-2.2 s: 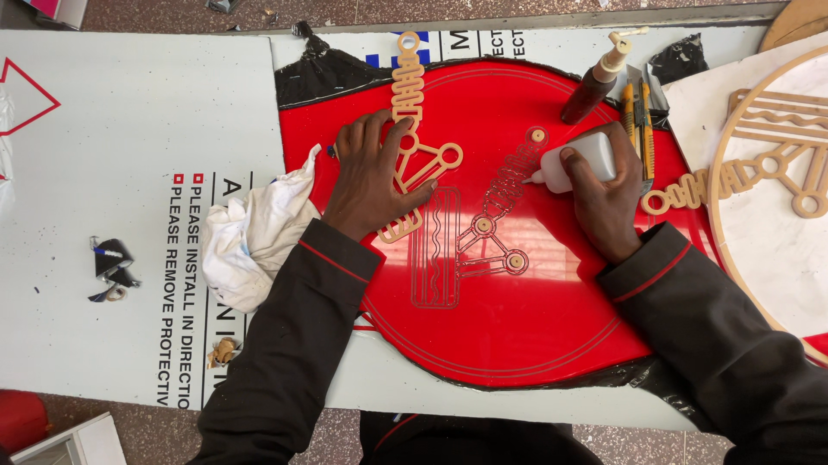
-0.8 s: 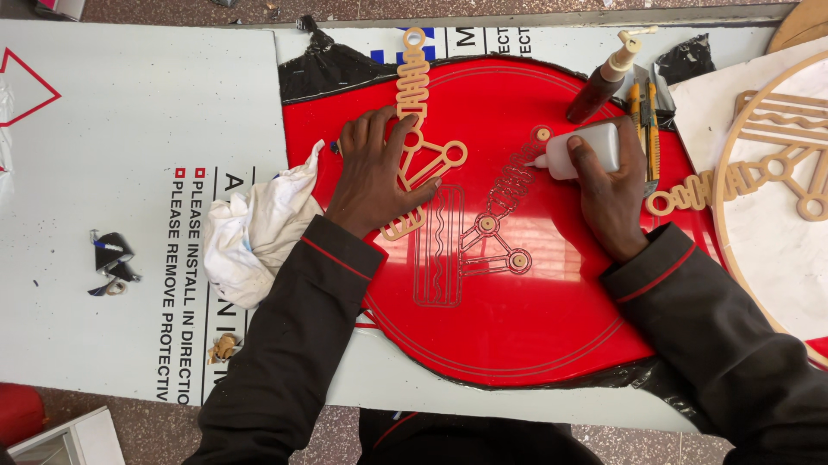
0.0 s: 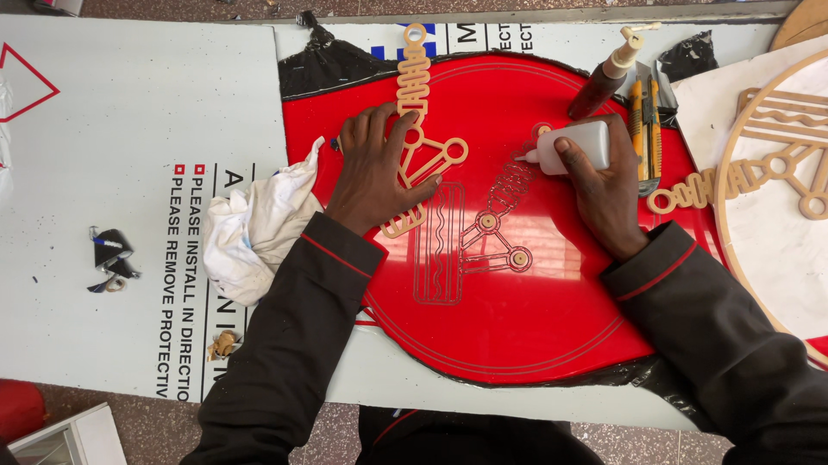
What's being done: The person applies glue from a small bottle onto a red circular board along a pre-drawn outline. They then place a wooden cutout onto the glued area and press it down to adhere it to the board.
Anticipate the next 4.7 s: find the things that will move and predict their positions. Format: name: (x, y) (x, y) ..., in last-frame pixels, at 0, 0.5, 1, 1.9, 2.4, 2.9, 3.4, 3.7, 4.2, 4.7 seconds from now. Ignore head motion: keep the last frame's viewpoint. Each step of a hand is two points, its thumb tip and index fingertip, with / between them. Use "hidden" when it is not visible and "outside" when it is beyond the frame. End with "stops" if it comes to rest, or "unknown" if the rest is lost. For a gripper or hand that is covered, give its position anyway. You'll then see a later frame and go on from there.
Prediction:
small translucent white glue bottle: (571, 149) (570, 145) (578, 144) (599, 135) (588, 134) (584, 132) (586, 131) (593, 131) (594, 135) (600, 136)
right hand: (559, 142)/(577, 133) (559, 139)/(580, 128) (577, 136)/(591, 127) (600, 118)/(608, 125) (584, 120)/(599, 120) (577, 122)/(595, 118) (578, 121)/(598, 116) (591, 116)/(606, 112) (592, 118)/(609, 118) (597, 116)/(614, 119)

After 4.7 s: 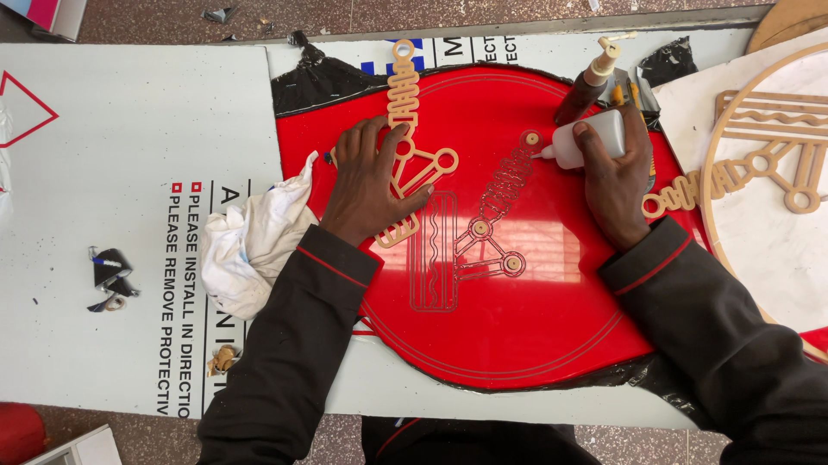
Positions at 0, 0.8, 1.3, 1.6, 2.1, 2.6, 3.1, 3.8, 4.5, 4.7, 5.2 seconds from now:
small translucent white glue bottle: (585, 139) (578, 145) (579, 149) (570, 149) (575, 141) (572, 141) (587, 136) (587, 135) (595, 133) stops
right hand: (581, 121)/(598, 123) (578, 127)/(591, 127) (573, 134)/(590, 133) (553, 135)/(567, 131) (571, 125)/(583, 125) (564, 129)/(580, 128) (585, 113)/(596, 118) (586, 117)/(597, 115) (595, 110)/(607, 105) (595, 109)/(609, 105) (588, 109)/(604, 104)

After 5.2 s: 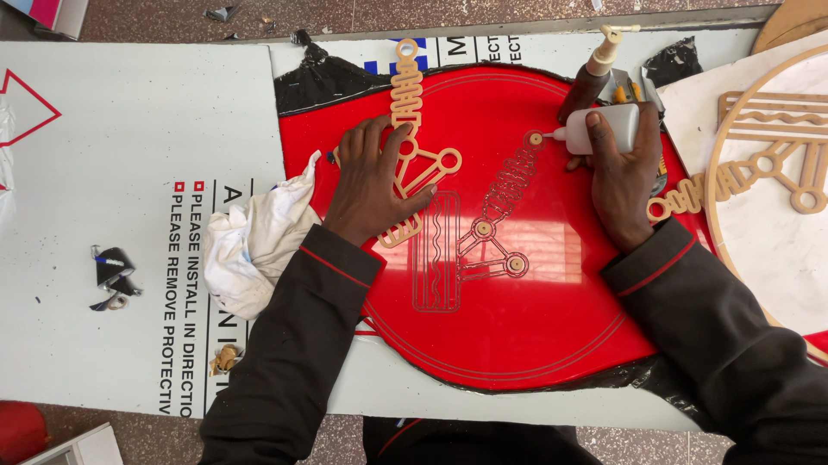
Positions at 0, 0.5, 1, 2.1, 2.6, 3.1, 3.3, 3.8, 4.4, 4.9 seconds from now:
small translucent white glue bottle: (599, 130) (590, 129) (585, 130) (573, 135) (576, 139) (575, 142) (575, 143) (581, 132) (577, 133) (592, 129)
right hand: (593, 110)/(609, 105) (580, 120)/(600, 111) (575, 123)/(595, 113) (558, 134)/(585, 119) (566, 136)/(592, 121) (566, 136)/(590, 127) (568, 136)/(591, 127) (571, 126)/(593, 119) (568, 128)/(593, 117) (585, 120)/(609, 112)

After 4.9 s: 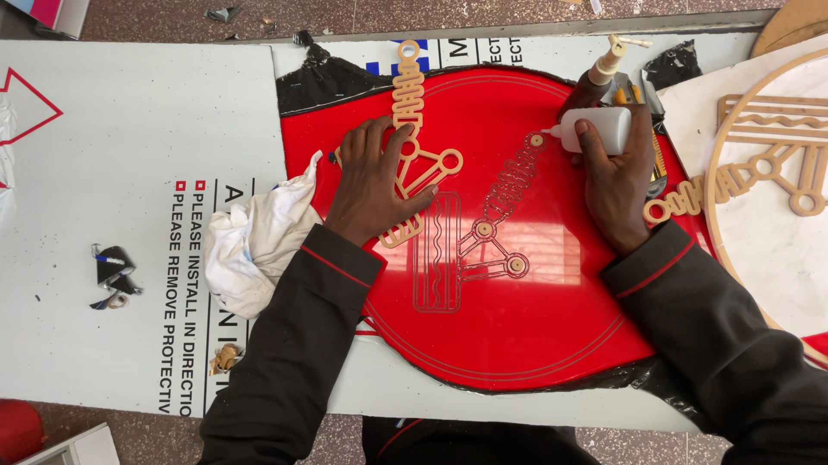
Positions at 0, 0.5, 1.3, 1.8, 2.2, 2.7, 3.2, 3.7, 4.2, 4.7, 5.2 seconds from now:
small translucent white glue bottle: (593, 130) (593, 135) (595, 146) (506, 223) (495, 273) (490, 278) (487, 284) (484, 284) (485, 272) (492, 254) (478, 252)
right hand: (587, 122)/(610, 114) (587, 123)/(611, 117) (594, 130)/(600, 137) (489, 218)/(499, 216) (480, 274)/(485, 263) (477, 280)/(482, 269) (476, 287)/(479, 274) (475, 289)/(479, 272) (475, 278)/(478, 256) (482, 252)/(486, 236) (466, 252)/(468, 236)

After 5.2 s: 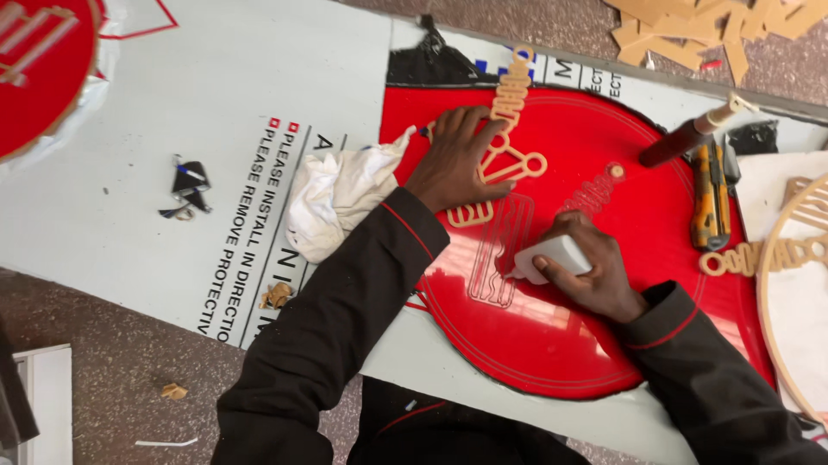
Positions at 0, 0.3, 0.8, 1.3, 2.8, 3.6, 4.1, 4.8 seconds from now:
small translucent white glue bottle: (550, 260) (551, 257) (555, 245) (561, 230) (616, 184) (576, 181) (569, 181) (562, 187)
right hand: (539, 256)/(544, 242) (539, 255)/(545, 242) (546, 244)/(555, 231) (558, 223)/(566, 212) (617, 164)/(620, 181) (558, 170)/(574, 171) (555, 170)/(573, 169) (534, 179)/(552, 176)

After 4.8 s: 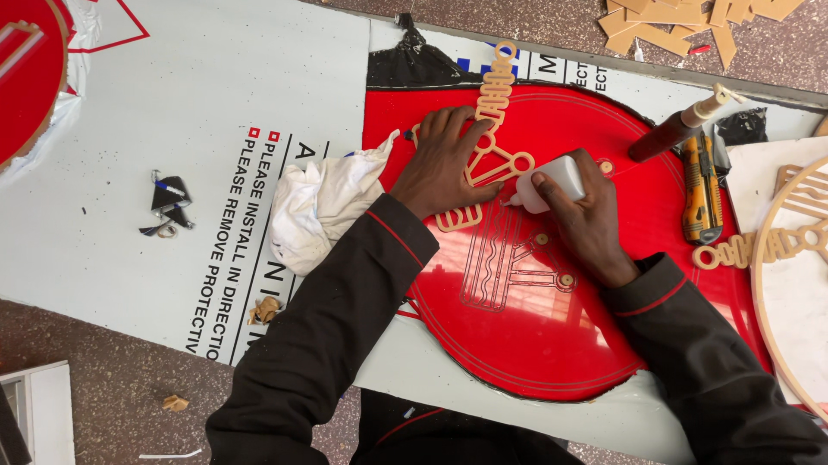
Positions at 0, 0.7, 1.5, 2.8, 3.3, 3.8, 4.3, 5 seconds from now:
small translucent white glue bottle: (549, 185) (542, 197) (537, 209) (526, 230) (522, 238) (518, 247) (512, 260) (505, 276)
right hand: (520, 178)/(538, 174) (525, 189)/(542, 185) (524, 199)/(537, 195) (508, 226)/(519, 225) (502, 237)/(513, 233) (498, 249)/(508, 243) (491, 262)/(501, 258) (484, 283)/(491, 277)

